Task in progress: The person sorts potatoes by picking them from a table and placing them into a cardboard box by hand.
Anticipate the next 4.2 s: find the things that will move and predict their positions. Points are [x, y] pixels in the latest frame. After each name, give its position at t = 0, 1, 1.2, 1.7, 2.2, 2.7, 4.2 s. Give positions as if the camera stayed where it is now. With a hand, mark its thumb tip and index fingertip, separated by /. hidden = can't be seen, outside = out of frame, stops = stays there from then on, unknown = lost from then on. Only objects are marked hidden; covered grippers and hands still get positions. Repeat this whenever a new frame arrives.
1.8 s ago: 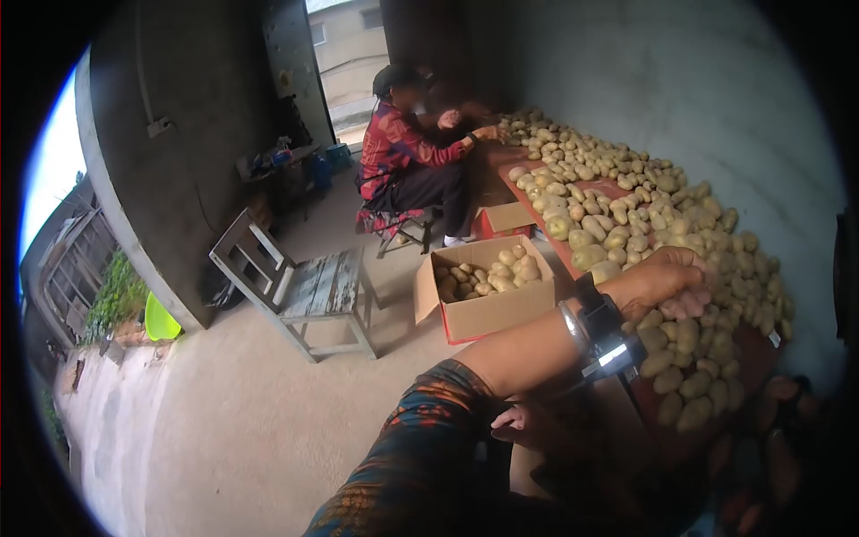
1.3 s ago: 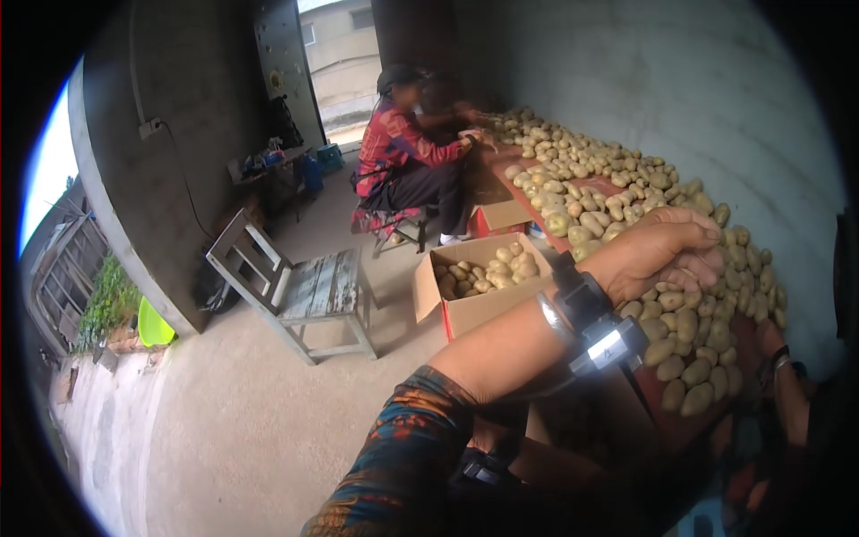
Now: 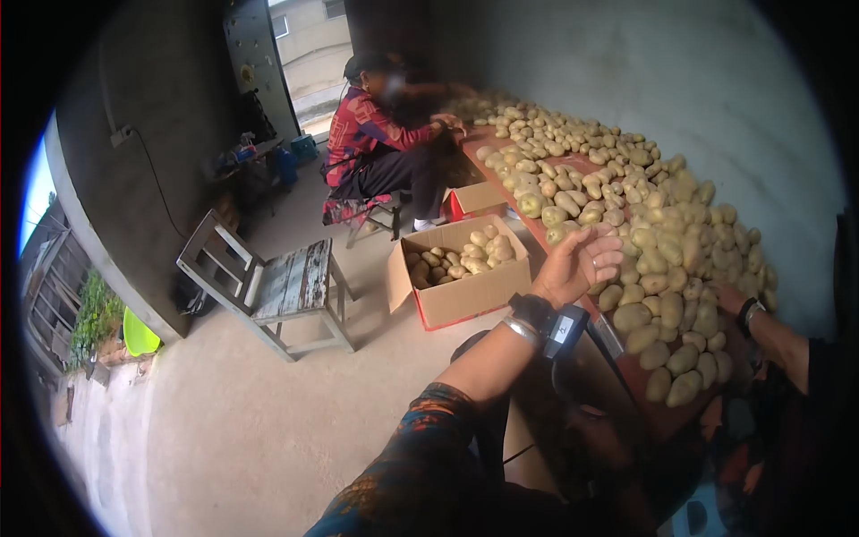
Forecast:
left hand: [583, 224]/[608, 225] [588, 289]/[599, 293] [602, 321]/[605, 325] [613, 327]/[612, 325] stops
right hand: [568, 415]/[565, 416] [594, 416]/[593, 398] [586, 424]/[584, 412] [580, 434]/[578, 427] [580, 441]/[580, 425] stops

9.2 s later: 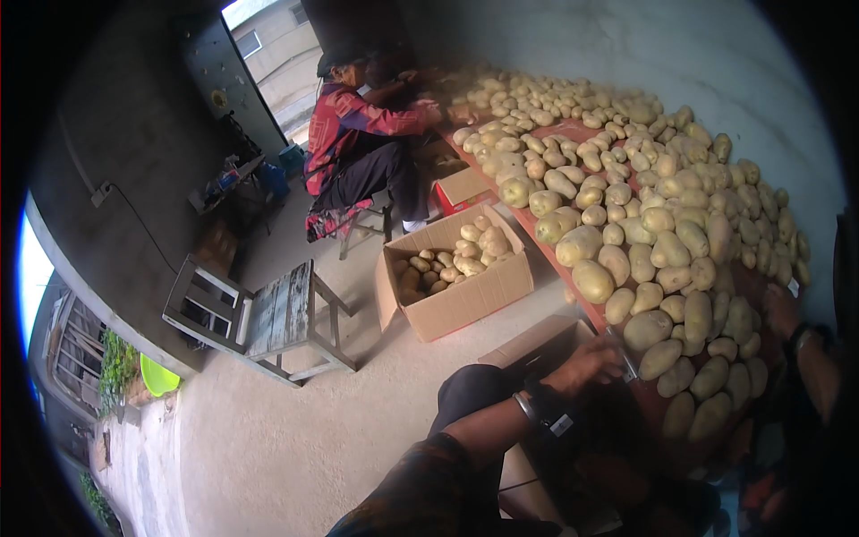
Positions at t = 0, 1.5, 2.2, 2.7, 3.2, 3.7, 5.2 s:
left hand: [617, 349]/[619, 340] [615, 337]/[616, 333] [602, 323]/[606, 324] [607, 324]/[608, 328] [602, 322]/[606, 323] [604, 326]/[606, 328] [632, 322]/[633, 320]
right hand: [579, 483]/[582, 471] [577, 484]/[583, 471] [607, 484]/[616, 473] [594, 487]/[603, 473] [606, 485]/[612, 475] [598, 489]/[606, 474] [597, 481]/[606, 467]

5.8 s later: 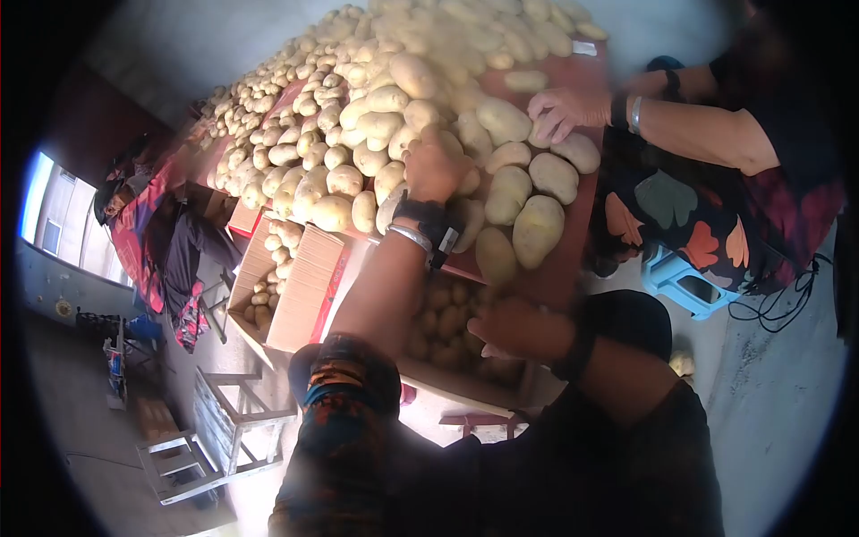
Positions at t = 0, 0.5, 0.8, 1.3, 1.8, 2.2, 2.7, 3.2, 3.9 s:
large oblong potato: [452, 150] [366, 247] [392, 312] hidden hidden hidden hidden hidden hidden
small yellow potato: hidden hidden hidden hidden [398, 157] [345, 253] hidden hidden hidden
small yellow potato: hidden hidden hidden hidden hidden hidden hidden [375, 164] [364, 310]
left hand: [471, 158]/[434, 127] [336, 235]/[376, 215] [387, 299]/[396, 299] [357, 227]/[356, 223] [432, 163]/[413, 147] [337, 248]/[340, 236] [374, 271]/[370, 271] [389, 172]/[377, 148] [369, 309]/[363, 304]

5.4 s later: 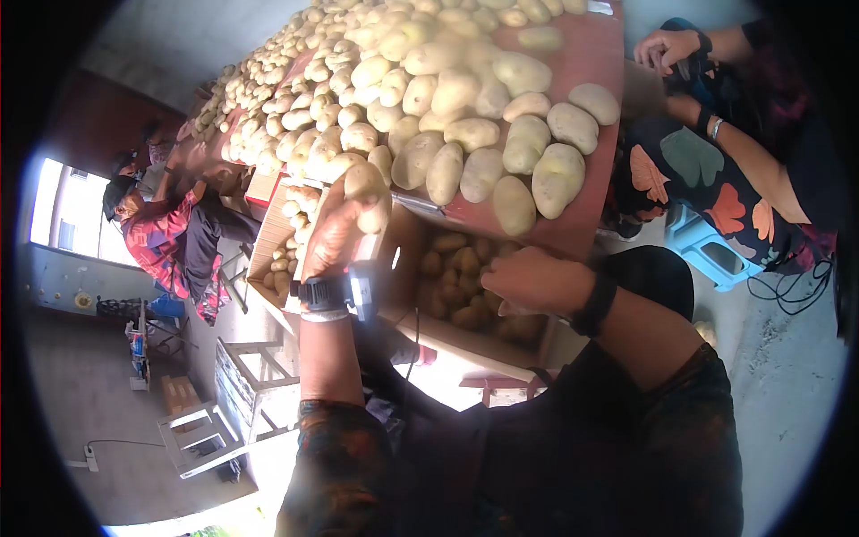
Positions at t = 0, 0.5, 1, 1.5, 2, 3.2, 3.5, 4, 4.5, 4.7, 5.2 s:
slender yellow potato: [438, 121] [438, 121] [439, 104] [389, 205] hidden hidden hidden hidden hidden hidden hidden
long oval potato: [446, 173] [446, 173] [446, 173] [446, 173] [446, 173] [446, 173] [446, 163] [423, 177] [428, 284] hidden hidden
left hand: [366, 197]/[366, 163] [396, 249]/[398, 245] [475, 108]/[462, 79] [376, 171]/[392, 174] [400, 258]/[403, 263] [435, 218]/[433, 211] [452, 189]/[427, 166] [414, 184]/[407, 173] [404, 266]/[395, 260] [444, 228]/[431, 213] [532, 214]/[498, 168]

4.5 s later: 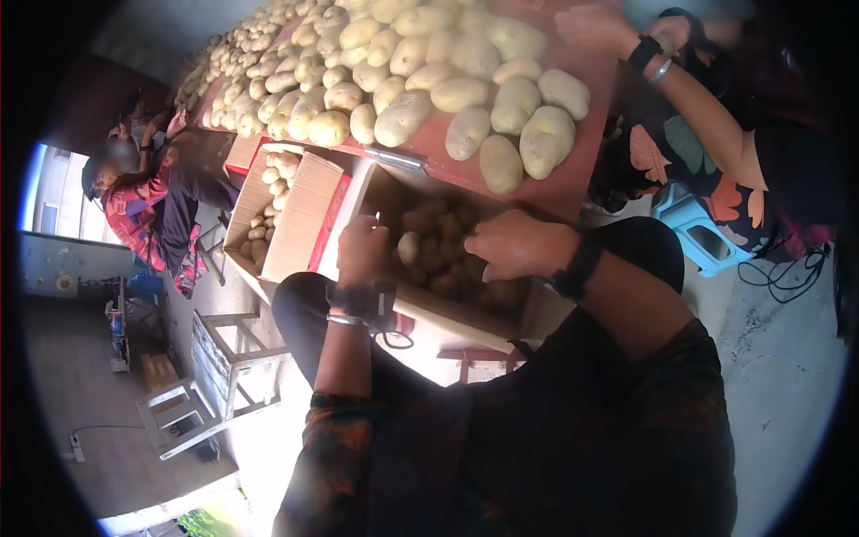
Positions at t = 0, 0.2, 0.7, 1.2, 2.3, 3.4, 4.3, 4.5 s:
pale oval potato: [467, 133] [467, 133] [471, 125] [465, 123] [412, 223] hidden hidden hidden
brownish oval potato: [501, 164] [501, 164] [501, 164] [500, 150] [419, 192] hidden hidden hidden
large plump potato: [403, 118] [403, 118] [403, 118] [403, 118] [403, 118] [404, 113] [354, 173] [381, 234]
left hand: [384, 229]/[374, 222] [428, 185]/[415, 171] [520, 175]/[487, 127] [519, 174]/[495, 131] [418, 194]/[417, 184] [413, 132]/[377, 110] [359, 191]/[352, 172] [388, 240]/[377, 232]

